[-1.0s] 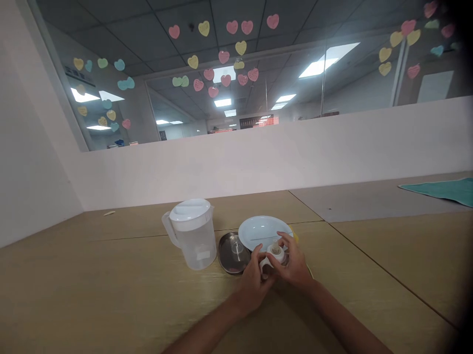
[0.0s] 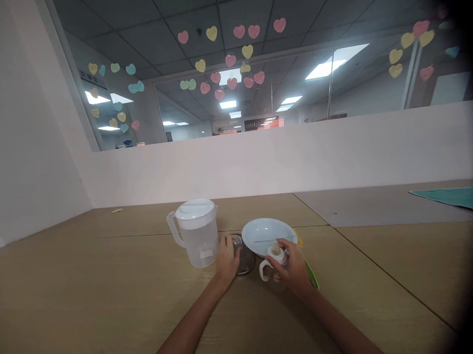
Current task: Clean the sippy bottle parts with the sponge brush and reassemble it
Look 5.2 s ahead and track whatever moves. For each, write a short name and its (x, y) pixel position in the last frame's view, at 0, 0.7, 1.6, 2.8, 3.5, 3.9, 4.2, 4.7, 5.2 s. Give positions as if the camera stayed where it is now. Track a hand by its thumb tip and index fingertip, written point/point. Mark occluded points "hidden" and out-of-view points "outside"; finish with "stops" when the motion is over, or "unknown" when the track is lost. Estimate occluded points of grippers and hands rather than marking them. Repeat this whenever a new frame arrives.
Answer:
clear dome cap: (236, 243) (278, 250) (276, 250) (278, 248) (289, 240) (263, 236) stops
left hand: (240, 243)/(238, 238) (279, 266)/(276, 243) (274, 265)/(270, 244) (282, 282)/(262, 241) (286, 286)/(272, 247) (284, 285)/(272, 247) (279, 278)/(270, 246) (280, 279)/(269, 244) (281, 279)/(276, 251)
right hand: (270, 255)/(277, 242) (274, 258)/(279, 236) (271, 257)/(275, 238) (275, 253)/(276, 236) (293, 249)/(285, 232) (284, 240)/(276, 238) (279, 248)/(272, 248) (280, 256)/(275, 240) (280, 261)/(282, 237)

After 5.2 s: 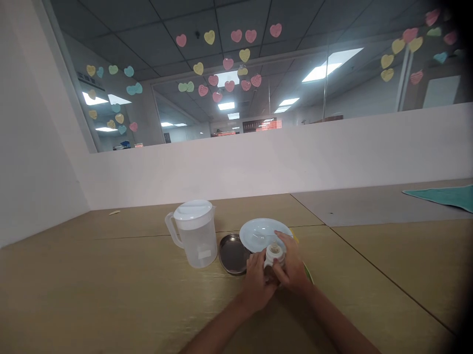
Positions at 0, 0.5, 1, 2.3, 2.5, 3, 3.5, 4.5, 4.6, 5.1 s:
white screw collar ring: (276, 253) (276, 248) (287, 233) (290, 238) (287, 240) (285, 236) (288, 238) (270, 226) (271, 225) (268, 236)
silicone nipple with weighted straw: (276, 249) (277, 240) (289, 225) (292, 236) (288, 237) (288, 233) (292, 234) (270, 218) (270, 217) (270, 226)
left hand: (278, 278)/(274, 251) (279, 279)/(273, 251) (284, 278)/(272, 250) (283, 278)/(273, 251) (283, 278)/(273, 250) (283, 279)/(273, 251) (282, 279)/(273, 251) (281, 281)/(268, 249) (281, 282)/(268, 251) (263, 270)/(256, 246)
right hand: (277, 260)/(279, 237) (272, 250)/(280, 231) (285, 234)/(288, 224) (285, 238)/(285, 230) (282, 239)/(282, 230) (280, 237)/(286, 223) (292, 230)/(289, 226) (264, 220)/(269, 226) (264, 219)/(271, 226) (260, 231)/(267, 225)

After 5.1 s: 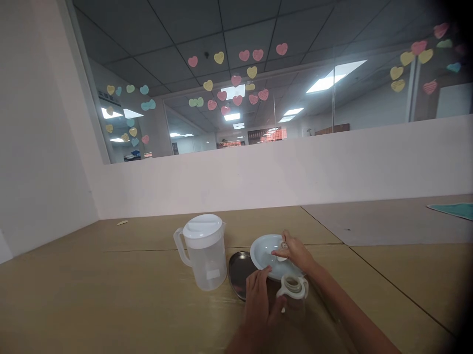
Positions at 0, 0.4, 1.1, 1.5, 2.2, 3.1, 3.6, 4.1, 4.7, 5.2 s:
white screw collar ring: (282, 256) (283, 262) (283, 266) stops
silicone nipple with weighted straw: (285, 245) hidden hidden hidden hidden hidden hidden hidden (291, 262) (276, 241)
translucent pitcher with white lid: (206, 253) (206, 253) (208, 248) (232, 249) (232, 250) (207, 250) (205, 250) (208, 254) stops
yellow sponge brush with green handle: (323, 289) (323, 289) (323, 289) (323, 289) (323, 289) (323, 289) (323, 270) (335, 245) (330, 239) (322, 231)
left hand: (280, 297)/(271, 269) (230, 265)/(215, 254) (221, 258)/(189, 253) (233, 266)/(230, 251) (227, 267)/(231, 251) (220, 256)/(188, 251) (218, 256)/(183, 254) (286, 262)/(292, 260) (288, 272)/(291, 265) (282, 248)/(278, 241)
right hand: (273, 250)/(281, 243) (281, 265)/(281, 257) (290, 241)/(288, 246) (308, 253)/(307, 257) (311, 252)/(308, 256) (319, 266)/(326, 275) (326, 279)/(325, 279) (330, 251)/(332, 262) (325, 246)/(325, 256) (317, 243)/(315, 250)

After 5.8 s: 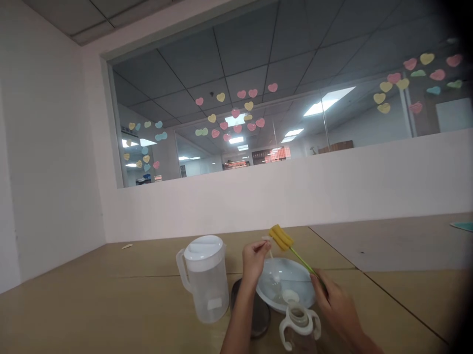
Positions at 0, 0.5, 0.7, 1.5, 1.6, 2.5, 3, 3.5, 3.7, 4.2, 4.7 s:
silicone nipple with weighted straw: (267, 242) (264, 240) (261, 239) (248, 285) (250, 289) hidden hidden hidden hidden hidden hidden
clear dome cap: (273, 289) (273, 289) (273, 289) (273, 289) (273, 289) (259, 270) (264, 284) (257, 284) (244, 285) (251, 291) (255, 293)
yellow sponge brush with green handle: (302, 261) (301, 266) (300, 269) (301, 269) (302, 270) (299, 278) (303, 288) (298, 296) (304, 284) (307, 280) (306, 278)
left hand: (270, 242)/(272, 244) (267, 242)/(270, 244) (264, 240)/(263, 239) (245, 283)/(247, 284) (246, 283)/(247, 281) (259, 278)/(254, 258) (268, 286)/(265, 272) (254, 276)/(252, 270) (249, 279)/(240, 268) (255, 300)/(250, 277) (251, 301)/(258, 284)
right hand: (312, 277)/(308, 273) (314, 279)/(311, 281) (313, 282)/(312, 287) (318, 285)/(318, 289) (317, 284)/(318, 289) (317, 289)/(314, 289) (322, 295)/(319, 294) (319, 302)/(318, 301) (323, 295)/(322, 294) (326, 293)/(325, 293) (327, 292)/(326, 293)

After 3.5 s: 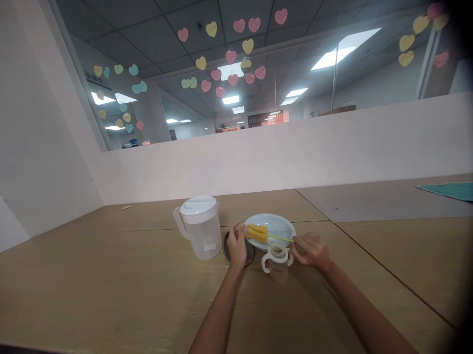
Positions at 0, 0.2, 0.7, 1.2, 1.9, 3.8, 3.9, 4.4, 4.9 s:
white screw collar ring: (273, 242) (273, 242) (273, 242) (273, 242) (273, 242) hidden hidden (262, 221) (234, 240)
clear dome cap: (245, 232) (233, 233) (239, 238) (242, 239) hidden (240, 236) stops
yellow sponge brush with green handle: (278, 239) (283, 231) (286, 227) (286, 226) (285, 227) (289, 223) (289, 223) (287, 224) (288, 228)
left hand: (242, 226)/(240, 222) (238, 229)/(230, 221) (242, 244)/(238, 228) (239, 244)/(245, 232) (260, 242)/(258, 233) (276, 244)/(274, 244) unknown
right hand: (293, 242)/(293, 242) (298, 238)/(297, 237) (300, 236)/(299, 236) (301, 235)/(300, 236) (299, 234)/(297, 235) (302, 231)/(302, 233) (302, 231)/(302, 233) (300, 232)/(301, 236) (301, 236)/(303, 239)

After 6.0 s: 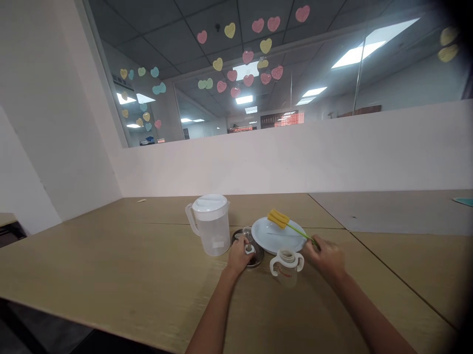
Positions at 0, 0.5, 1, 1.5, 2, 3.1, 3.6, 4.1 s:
clear sippy bottle with white handles: (287, 268) (292, 269) (268, 243) (258, 230) (260, 218) (289, 262) (290, 266) (290, 266)
yellow sponge brush with green handle: (297, 231) (300, 229) (307, 233) (299, 232) (301, 232) (309, 247) (312, 252) (312, 252)
left hand: (253, 254)/(249, 244) (302, 274)/(287, 245) (285, 248)/(271, 229) (275, 235)/(272, 219) (267, 220)/(271, 218) (304, 270)/(293, 245) (249, 236)/(249, 234) (243, 241)/(243, 245)
right hand: (310, 240)/(314, 244) (312, 237)/(315, 242) (318, 231)/(319, 246) (305, 227)/(323, 243) (313, 227)/(327, 242) (310, 249)/(314, 255) (298, 232)/(304, 233) (295, 228)/(296, 226)

